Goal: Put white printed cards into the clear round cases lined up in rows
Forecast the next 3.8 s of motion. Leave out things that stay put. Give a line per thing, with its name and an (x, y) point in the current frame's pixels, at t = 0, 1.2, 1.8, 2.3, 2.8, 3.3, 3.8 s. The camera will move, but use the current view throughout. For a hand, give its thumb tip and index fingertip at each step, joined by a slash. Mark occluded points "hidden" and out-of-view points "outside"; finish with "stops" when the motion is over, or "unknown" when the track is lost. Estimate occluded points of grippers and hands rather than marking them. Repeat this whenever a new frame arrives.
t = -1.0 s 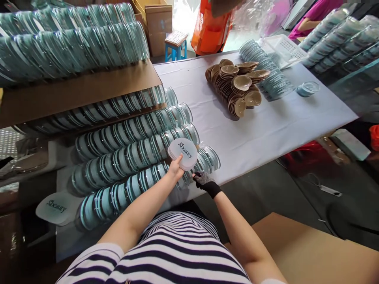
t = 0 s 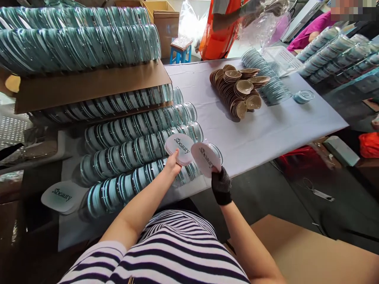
handful of white printed cards: (180, 149) (178, 151) (170, 159) (161, 154) (161, 154) (161, 154) (162, 158)
white printed card: (181, 148) (179, 150) (173, 158) (181, 187) hidden hidden hidden
left hand: (179, 150)/(179, 147) (176, 151)/(176, 148) (172, 159)/(170, 156) (157, 153)/(161, 150) (157, 153)/(161, 150) (157, 154)/(161, 151) (161, 158)/(161, 155)

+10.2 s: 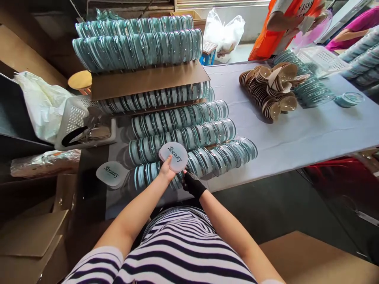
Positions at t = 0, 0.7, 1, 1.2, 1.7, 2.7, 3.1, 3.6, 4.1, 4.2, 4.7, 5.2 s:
handful of white printed cards: (173, 156) (171, 156) (172, 157) (174, 158) (167, 154) (167, 157) (166, 158) (161, 162) (160, 166) (152, 162) (140, 170) (133, 168)
white printed card: (175, 155) (172, 156) (174, 156) (178, 157) (185, 175) hidden hidden hidden hidden hidden hidden hidden
white printed card: hidden hidden hidden hidden (169, 153) (169, 156) (169, 158) (166, 161) (167, 164) (171, 163) (166, 185) hidden
left hand: (171, 155)/(174, 153) (169, 156)/(170, 153) (171, 156)/(170, 152) (175, 158)/(173, 154) (167, 155)/(166, 152) (165, 156)/(165, 154) (167, 157)/(166, 155) (163, 159)/(161, 159) (162, 162)/(160, 161) (154, 161)/(152, 160) (133, 170)/(135, 166) (125, 169)/(127, 165)
right hand: (183, 169)/(182, 174) (181, 174)/(180, 174) (185, 174)/(187, 176) (189, 162)/(191, 151) (192, 183)/(189, 178) (178, 185)/(177, 187) (180, 169)/(181, 167) (173, 166)/(177, 154) (171, 170)/(172, 163) (179, 165)/(178, 162) (174, 195)/(169, 184) (164, 186)/(167, 182)

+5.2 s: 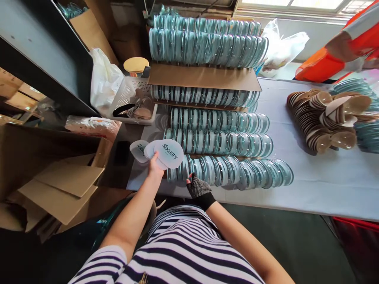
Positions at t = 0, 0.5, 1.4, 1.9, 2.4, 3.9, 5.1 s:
handful of white printed cards: (164, 153) (173, 151) (172, 152) (168, 150) (168, 148) (180, 151) (142, 152)
white printed card: (169, 153) (177, 151) (177, 151) (181, 153) (182, 148) (199, 154) (210, 156)
left hand: (158, 151)/(160, 149) (167, 148)/(169, 146) (166, 150)/(168, 148) (170, 151)/(169, 148) (173, 149)/(175, 144) (188, 157)/(189, 149) (138, 153)/(124, 147)
right hand: (187, 179)/(190, 176) (190, 172)/(190, 172) (183, 170)/(184, 174) (187, 161)/(190, 153) (193, 151)/(193, 144) (210, 154)/(203, 150) (218, 163)/(219, 167)

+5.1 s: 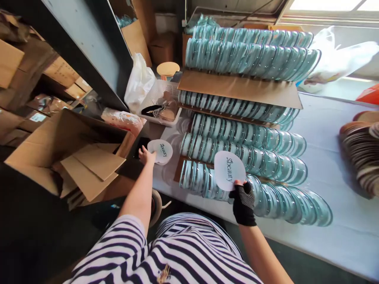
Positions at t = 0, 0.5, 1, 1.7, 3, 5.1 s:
row of clear round cases: (253, 194) (253, 194) (253, 194) (253, 194) (254, 191) (284, 210)
white printed card: (229, 170) (194, 193) hidden hidden hidden hidden
left hand: (157, 151)/(145, 143) (183, 170)/(184, 166) (183, 167)/(185, 167) (184, 168)/(186, 165) (254, 211)/(266, 194) (193, 187)/(190, 188)
right hand: (237, 180)/(237, 184) (199, 200)/(195, 186) (189, 186)/(188, 177) (187, 183)/(185, 184) (266, 217)/(266, 192) unknown

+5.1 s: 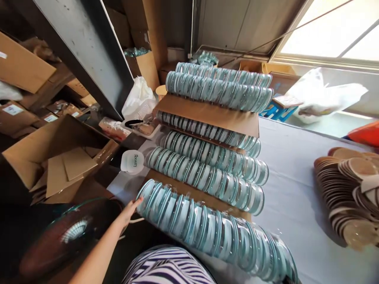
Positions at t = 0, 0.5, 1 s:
row of clear round cases: (210, 232) (212, 140) (209, 103)
left hand: (144, 197)/(144, 199) (132, 111)/(138, 115) (164, 96)/(161, 93)

